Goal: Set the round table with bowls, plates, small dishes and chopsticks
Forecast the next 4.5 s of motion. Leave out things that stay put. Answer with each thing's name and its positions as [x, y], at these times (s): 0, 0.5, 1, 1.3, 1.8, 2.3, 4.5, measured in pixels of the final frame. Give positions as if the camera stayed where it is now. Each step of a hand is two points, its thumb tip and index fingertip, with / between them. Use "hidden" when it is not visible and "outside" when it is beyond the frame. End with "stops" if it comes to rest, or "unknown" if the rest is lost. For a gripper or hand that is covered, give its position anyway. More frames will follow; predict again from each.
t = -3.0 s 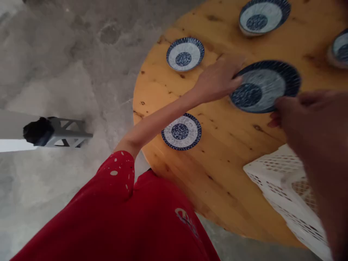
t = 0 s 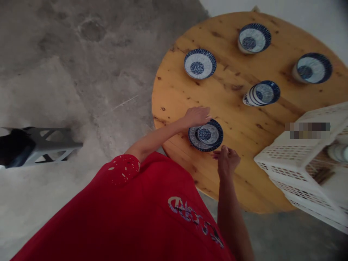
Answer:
blue and white patterned bowl: [265, 93] [265, 93] [265, 93] [265, 93] [265, 93] [265, 93] [276, 67]
right hand: [222, 144]/[219, 149] [201, 166]/[198, 167] [188, 162]/[183, 160] [175, 160]/[169, 157] [160, 144]/[157, 143] [132, 103]/[132, 107] [262, 78]/[263, 82]

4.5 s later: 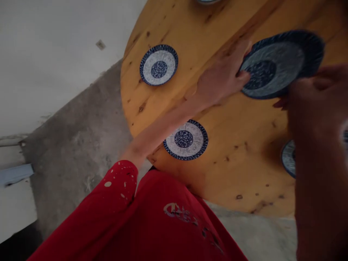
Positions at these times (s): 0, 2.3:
blue and white patterned bowl: [278, 65] [177, 143]
left hand: [239, 62]/[241, 69] [177, 133]/[181, 132]
right hand: [293, 87]/[287, 79] [192, 153]/[202, 151]

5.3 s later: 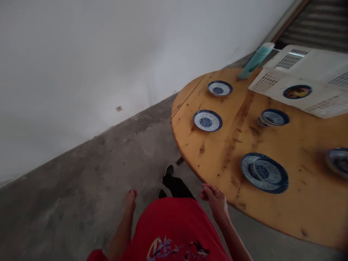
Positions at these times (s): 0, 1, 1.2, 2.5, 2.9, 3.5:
blue and white patterned bowl: [274, 117] [274, 117] [274, 117] [298, 106] [232, 121] [212, 126]
right hand: [204, 186]/[202, 186] [225, 129]/[221, 133] [247, 125]/[243, 130] unknown

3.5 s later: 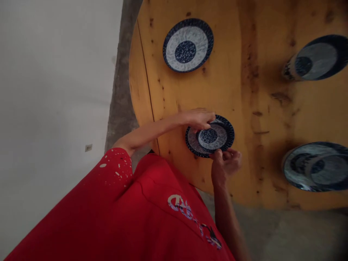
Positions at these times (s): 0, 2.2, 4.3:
blue and white patterned bowl: [316, 59] [316, 59] [246, 77]
left hand: [205, 127]/[204, 131] [213, 123]/[216, 124] unknown
right hand: [217, 150]/[225, 151] [218, 149]/[221, 154] [247, 92]/[243, 95]

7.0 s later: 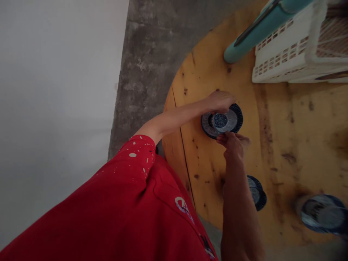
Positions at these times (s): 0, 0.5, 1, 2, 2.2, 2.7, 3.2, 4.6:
blue and white patterned bowl: [225, 120] [225, 119] [224, 119] [235, 117] [231, 115] [231, 114] [229, 114] [235, 125]
right hand: [225, 134]/[226, 134] [224, 134]/[225, 134] [234, 138]/[229, 140] [221, 204]/[215, 197] [223, 208]/[216, 201] [220, 206]/[215, 200] [219, 203]/[213, 197] [227, 231]/[218, 221]

